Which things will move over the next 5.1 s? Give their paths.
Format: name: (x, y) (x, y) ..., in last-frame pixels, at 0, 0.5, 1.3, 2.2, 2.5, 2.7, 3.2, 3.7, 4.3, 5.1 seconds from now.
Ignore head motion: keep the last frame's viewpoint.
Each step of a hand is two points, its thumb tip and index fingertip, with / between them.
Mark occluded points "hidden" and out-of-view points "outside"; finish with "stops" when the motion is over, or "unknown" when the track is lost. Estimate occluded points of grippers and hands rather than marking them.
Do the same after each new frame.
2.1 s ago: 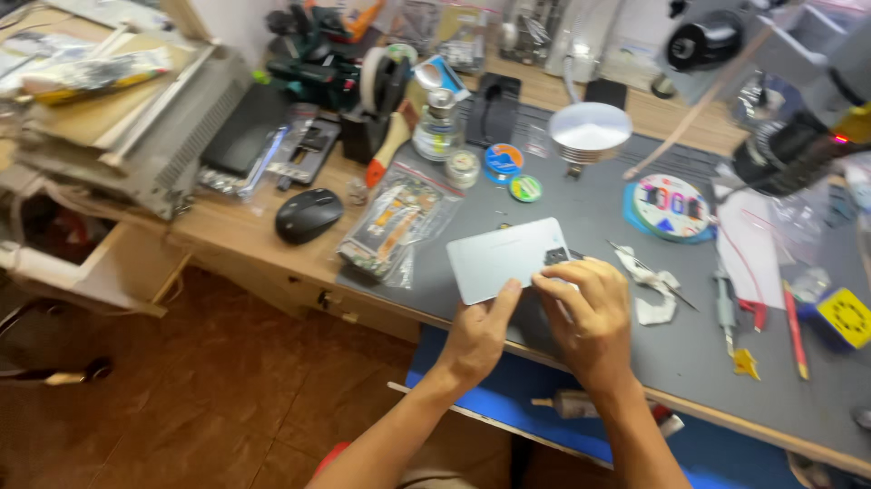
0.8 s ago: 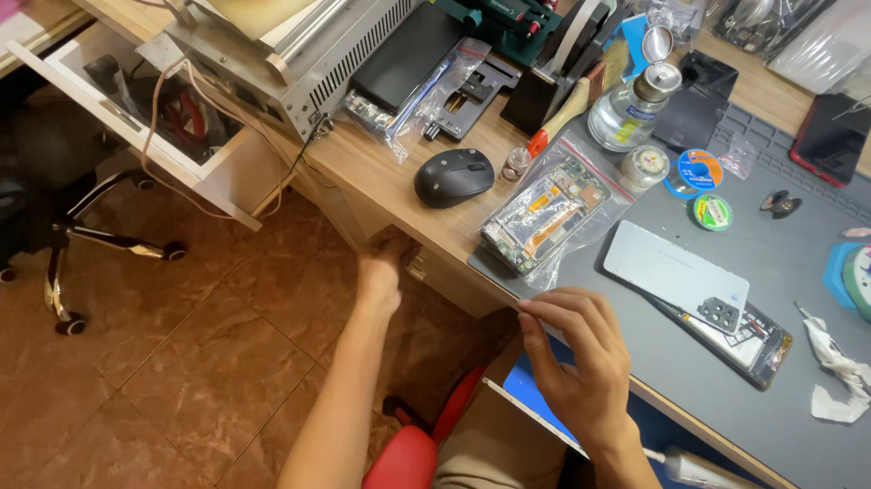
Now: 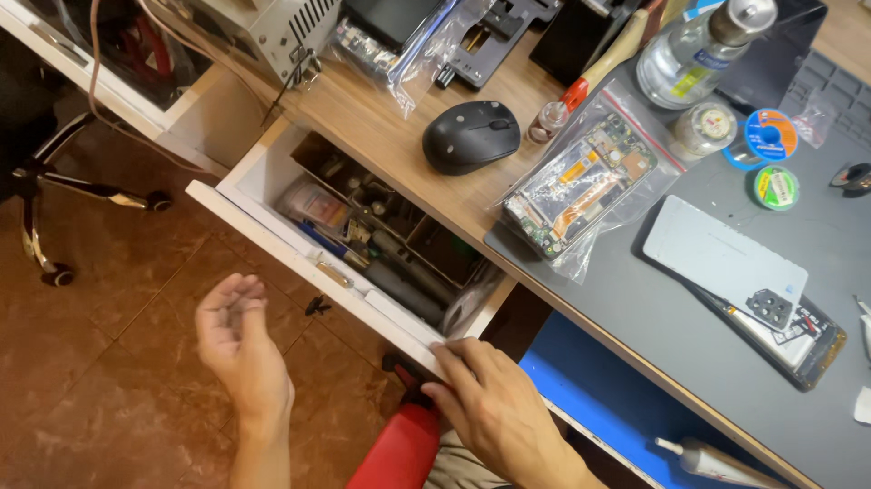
silver phone back cover: (725, 261) (725, 261) (725, 261) (740, 265) (735, 252) (751, 257) (792, 261) (802, 277) (784, 274) (786, 272)
black rotary tool with long metal rod: (404, 284) (371, 301) (430, 292) outside outside outside outside (867, 426) (858, 427) (854, 429)
white desk drawer: (331, 276) (313, 304) (346, 312) hidden hidden hidden (842, 459) stops
left hand: (253, 300)/(236, 282) (303, 292)/(304, 275) (355, 344)/(332, 290) (707, 282)/(736, 214) (712, 285)/(727, 205) (745, 253)/(744, 226) (763, 269)/(755, 230) (765, 286)/(764, 248) (749, 281)/(749, 246) (749, 278)/(750, 242)
right hand: (426, 385)/(434, 351) (374, 318)/(370, 296) (439, 267)/(418, 248) outside outside outside outside (847, 427)/outside (836, 426)/outside (831, 427)/outside

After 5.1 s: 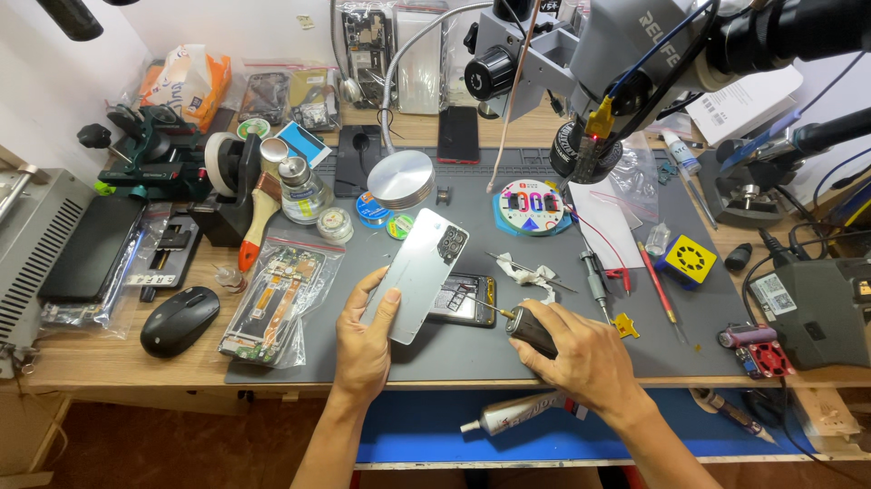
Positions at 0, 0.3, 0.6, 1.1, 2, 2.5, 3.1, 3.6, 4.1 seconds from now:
black rotary tool with long metal rod: (535, 333) (535, 331) (533, 333) (533, 329) (532, 335) (530, 338) (528, 343) (524, 347) (527, 355)
right hand: (518, 342)/(527, 305) (518, 342)/(527, 306) (517, 345)/(524, 308) (519, 338)/(528, 304) (516, 346)/(524, 309) (515, 347)/(521, 312) (515, 354)/(517, 317) (511, 361)/(513, 321) (513, 370)/(511, 330)

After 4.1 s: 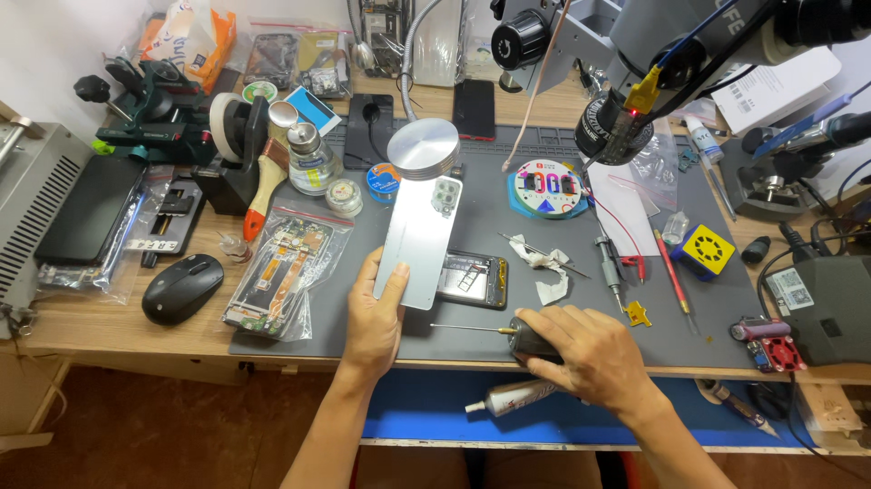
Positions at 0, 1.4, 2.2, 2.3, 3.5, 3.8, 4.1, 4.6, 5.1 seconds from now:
silver phone back cover: (418, 240) (383, 257) (383, 256) (383, 257) (370, 247) stops
black rotary tool with long metal rod: (538, 340) (532, 323) (526, 334) (526, 336) (532, 316) (529, 318) (527, 325) (522, 335) (533, 316)
left hand: (402, 266)/(404, 243) (409, 280)/(416, 244) (408, 279)/(418, 246) (409, 279)/(417, 245) (398, 268)/(399, 235) (399, 268)/(395, 231) (399, 269)/(394, 231) (399, 270)/(391, 229) (402, 269)/(402, 233)
right hand: (522, 354)/(523, 314) (517, 332)/(525, 297) (513, 349)/(517, 308) (512, 352)/(515, 309) (515, 322)/(528, 288) (514, 325)/(525, 291) (514, 334)/(519, 299) (509, 348)/(509, 307) (517, 323)/(526, 287)

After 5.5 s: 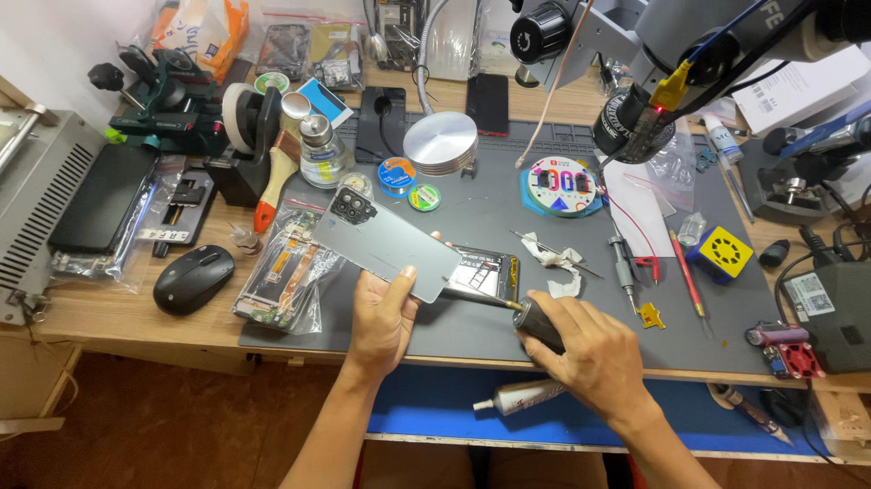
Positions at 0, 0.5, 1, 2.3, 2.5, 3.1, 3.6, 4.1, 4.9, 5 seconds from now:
silver phone back cover: (385, 244) (379, 244) (378, 245) (400, 250) (405, 251) (409, 253) (415, 256) (403, 251) stops
black rotary tool with long metal rod: (540, 323) (541, 322) (536, 322) (541, 328) (525, 319) (521, 312) (507, 320) (532, 316) (554, 321) (557, 321)
left hand: (413, 267)/(411, 229) (411, 267)/(417, 232) (405, 267)/(397, 228) (407, 269)/(417, 246) (406, 273)/(417, 254) (419, 285)/(424, 259) (423, 287)/(429, 257) (403, 272)/(414, 257) (405, 265)/(378, 306) (414, 269)/(397, 242)
right hand: (525, 331)/(533, 297) (526, 329)/(535, 293) (523, 328)/(529, 296) (524, 337)/(533, 299) (509, 329)/(521, 290) (505, 323)/(517, 284) (490, 330)/(500, 290) (517, 329)/(525, 289) (535, 330)/(544, 291) (538, 333)/(547, 292)

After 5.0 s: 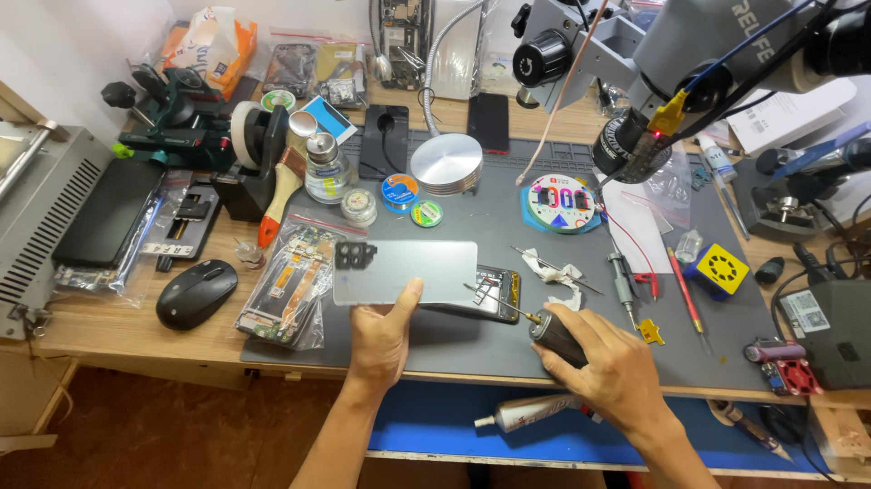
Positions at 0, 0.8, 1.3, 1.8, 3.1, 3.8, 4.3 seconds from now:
silver phone back cover: (404, 272) (429, 278) stops
black rotary tool with long metal rod: (559, 337) (571, 346) (574, 339) (559, 342) (542, 338) (536, 336) (526, 337)
left hand: (418, 285)/(402, 257) (415, 284)/(419, 302) (417, 286)/(409, 257) (420, 288)/(414, 263) (421, 287)/(425, 257) stops
right hand: (541, 348)/(550, 308) (555, 355)/(559, 317) (557, 348)/(561, 313) (544, 353)/(547, 314) (523, 349)/(525, 312) (519, 349)/(521, 310) (510, 349)/(514, 312)

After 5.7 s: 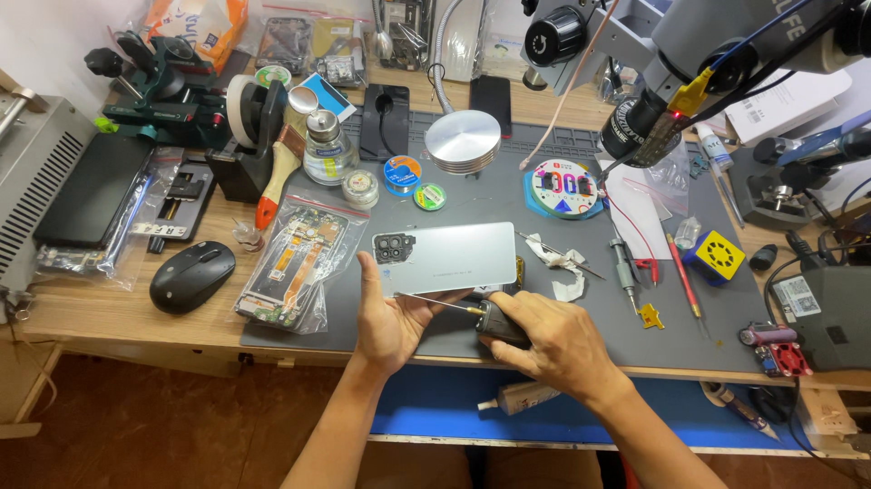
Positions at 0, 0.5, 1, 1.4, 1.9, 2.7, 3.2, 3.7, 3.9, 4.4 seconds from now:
right hand: (488, 339)/(491, 299) (480, 333)/(487, 293) (475, 336)/(480, 295) (471, 337)/(475, 296) (477, 324)/(487, 287) (480, 319)/(491, 279) (477, 320)/(488, 284) (477, 326)/(483, 286) stops

